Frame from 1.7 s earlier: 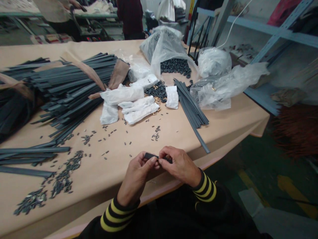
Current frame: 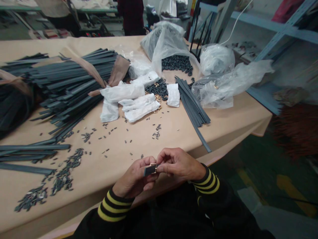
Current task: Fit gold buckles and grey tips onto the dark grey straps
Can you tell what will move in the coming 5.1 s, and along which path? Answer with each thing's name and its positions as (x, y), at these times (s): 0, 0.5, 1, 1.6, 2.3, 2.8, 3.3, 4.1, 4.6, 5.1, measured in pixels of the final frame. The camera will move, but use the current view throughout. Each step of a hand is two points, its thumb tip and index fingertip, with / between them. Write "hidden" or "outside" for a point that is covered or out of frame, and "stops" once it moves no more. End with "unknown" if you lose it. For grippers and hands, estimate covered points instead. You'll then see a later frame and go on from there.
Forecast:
dark grey strap: (150, 171) (161, 168) (157, 157) (164, 137) (154, 136) (169, 134) (169, 135) (170, 135) (166, 138) (156, 148)
gold buckle: (155, 168) (155, 163) (149, 156) (142, 138) (139, 140) (143, 144) hidden hidden (141, 146) (143, 148)
grey loop tip: hidden hidden hidden (157, 107) (151, 128) (154, 142) (151, 145) (153, 144) (154, 143) (154, 149)
left hand: (155, 168)/(152, 170) (158, 166)/(153, 168) (154, 156)/(150, 158) (149, 137)/(150, 146) (146, 138)/(147, 146) (151, 142)/(151, 148) (148, 144)/(151, 150) (146, 144)/(152, 147) (149, 145)/(150, 149) (152, 147)/(151, 152)
right hand: (156, 170)/(158, 166) (164, 166)/(165, 165) (161, 160)/(161, 164) (158, 109)/(160, 113) (152, 129)/(154, 130) (156, 143)/(157, 145) (151, 147)/(154, 145) (146, 148)/(145, 148) (160, 140)/(156, 132) (160, 151)/(161, 159)

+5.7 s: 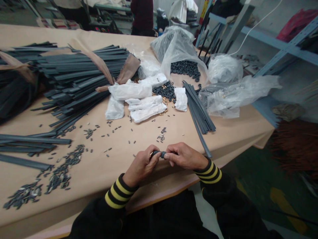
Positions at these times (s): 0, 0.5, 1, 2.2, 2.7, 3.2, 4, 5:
dark grey strap: (166, 155) (165, 154) (164, 152) (161, 155) (107, 141) (38, 124) stops
dark grey strap: (198, 131) (198, 131) (198, 131) (198, 131) (193, 117) (186, 142) (165, 173) (170, 150)
gold buckle: (151, 154) (150, 154) (150, 153) hidden hidden hidden outside outside
grey loop tip: (162, 155) (161, 154) (161, 152) hidden hidden hidden outside outside
right hand: (166, 157)/(171, 165) (164, 155)/(168, 161) (164, 154)/(166, 160) (156, 159)/(154, 166) (195, 129)/(197, 128) (183, 133)/(186, 137) (167, 176)/(170, 178) (200, 127)/(196, 129)

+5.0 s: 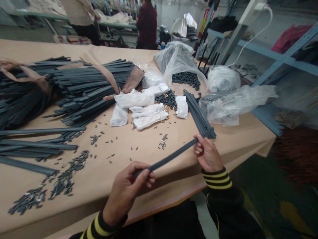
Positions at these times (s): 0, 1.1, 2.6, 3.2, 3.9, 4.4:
dark grey strap: (171, 157) (175, 186) (196, 163) (196, 159) (198, 166) (195, 166)
handful of grey tips and gold buckles: (166, 100) (166, 100) (166, 100) (170, 97) (167, 125) (148, 135)
left hand: (149, 171)/(150, 170) (155, 155)/(152, 156) (170, 117)/(170, 120) (178, 101)/(174, 100) (165, 142)/(168, 134) (142, 144)/(142, 144)
right hand: (200, 135)/(197, 137) (156, 166)/(155, 168) (185, 139)/(184, 140) (189, 138)/(185, 140) stops

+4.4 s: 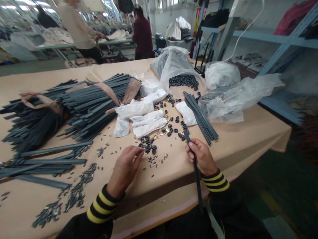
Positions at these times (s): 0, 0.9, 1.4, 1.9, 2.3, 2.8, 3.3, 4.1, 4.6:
dark grey strap: (196, 171) (188, 183) (188, 187) (185, 187) (184, 187) (178, 177) (182, 169) (185, 176) (184, 175)
grey loop tip: (143, 152) (156, 158) (163, 170) (166, 168) (164, 172) (165, 165) (171, 157) (174, 160) (173, 160)
gold buckle: hidden hidden hidden hidden hidden hidden (149, 150) (164, 169) (166, 175)
left hand: (143, 153)/(144, 152) (156, 159)/(157, 155) (162, 170)/(165, 165) (166, 172)/(167, 173) (164, 172)/(162, 174) (151, 162)/(153, 162) (150, 152)/(151, 155) (163, 166)/(166, 169) (166, 170)/(166, 175)
right hand: (189, 143)/(188, 144) (169, 161)/(165, 167) (170, 172)/(176, 181) (170, 170)/(169, 178) (166, 172)/(166, 177) (168, 167)/(169, 175) (170, 162)/(170, 165) (169, 167)/(166, 166) (167, 169)/(167, 169)

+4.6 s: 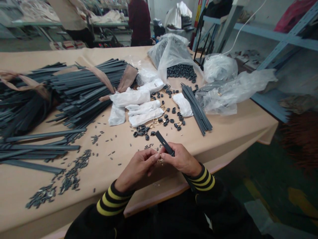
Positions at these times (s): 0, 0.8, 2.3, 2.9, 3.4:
dark grey strap: (178, 161) (178, 163) (174, 167) (177, 160) (172, 168)
grey loop tip: (168, 147) (168, 152) (165, 161) (171, 156) (170, 166)
gold buckle: (161, 160) (160, 154) (157, 155) (153, 156) (156, 158)
left hand: (161, 155)/(160, 160) (161, 155)/(159, 165) (158, 155)/(156, 166) (153, 155)/(152, 163) (156, 155)/(153, 165)
right hand: (162, 155)/(162, 155) (162, 157)/(166, 169) (168, 160)/(166, 165) (173, 157)/(169, 156) (171, 166)/(166, 166)

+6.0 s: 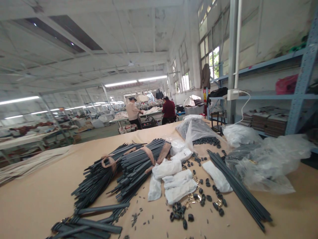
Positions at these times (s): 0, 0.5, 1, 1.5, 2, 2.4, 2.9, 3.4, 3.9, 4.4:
dark grey strap: hidden hidden outside outside outside (214, 238) (213, 232) outside outside outside
grey loop tip: hidden hidden hidden hidden (192, 218) outside outside outside outside outside

